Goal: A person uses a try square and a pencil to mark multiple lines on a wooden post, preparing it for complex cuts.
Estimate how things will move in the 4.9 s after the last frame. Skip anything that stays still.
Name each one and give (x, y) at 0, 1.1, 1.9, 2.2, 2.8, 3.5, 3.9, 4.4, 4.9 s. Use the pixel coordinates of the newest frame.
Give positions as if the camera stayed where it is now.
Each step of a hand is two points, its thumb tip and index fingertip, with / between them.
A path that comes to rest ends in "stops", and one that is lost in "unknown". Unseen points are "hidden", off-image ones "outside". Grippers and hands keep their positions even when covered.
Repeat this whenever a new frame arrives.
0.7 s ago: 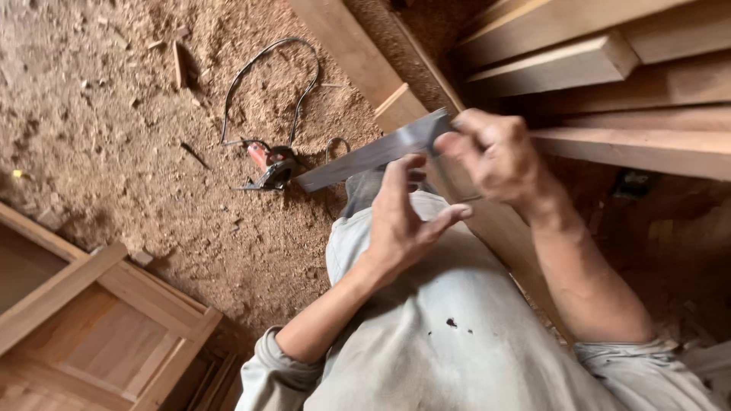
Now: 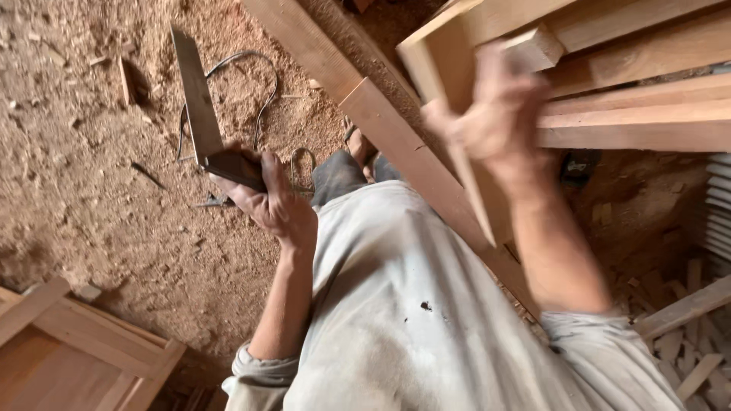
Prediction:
steel try square with dark handle: (206, 131) (222, 127) (369, 163) (367, 149) (393, 126) (387, 121) stops
red and white pencil: hidden (523, 136) (467, 175) (467, 175) (466, 181) (463, 179) stops
short pale squared timber: (463, 126) (482, 94) stops
left hand: (267, 154)/(231, 149) (238, 160)/(229, 149) (366, 156)/(363, 149) (377, 159)/(363, 151) (383, 162)/(382, 161) (377, 159)/(379, 164) stops
right hand: (429, 100)/(483, 62) (493, 131)/(509, 127) (448, 185)/(451, 174) (449, 186)/(455, 176) (444, 187)/(451, 178) stops

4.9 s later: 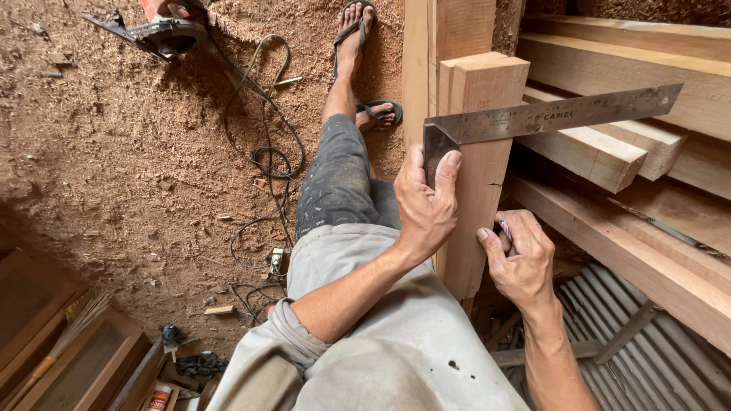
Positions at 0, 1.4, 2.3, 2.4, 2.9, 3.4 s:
steel try square with dark handle: (506, 122) (483, 121) (510, 87) (510, 87) (514, 80) (513, 78)
red and white pencil: (506, 233) (517, 127) (497, 192) (496, 193) (600, 111) (625, 44)
left hand: (451, 155)/(443, 159) (453, 150)/(442, 164) (452, 126)/(443, 131) (451, 127)/(443, 131) (455, 119)/(445, 135) (456, 116)/(444, 135)
right hand: (484, 226)/(492, 223) (516, 114)/(505, 125) (461, 196)/(494, 211) (463, 197)/(493, 212) (612, 99)/(579, 110) (628, 16)/(615, 44)

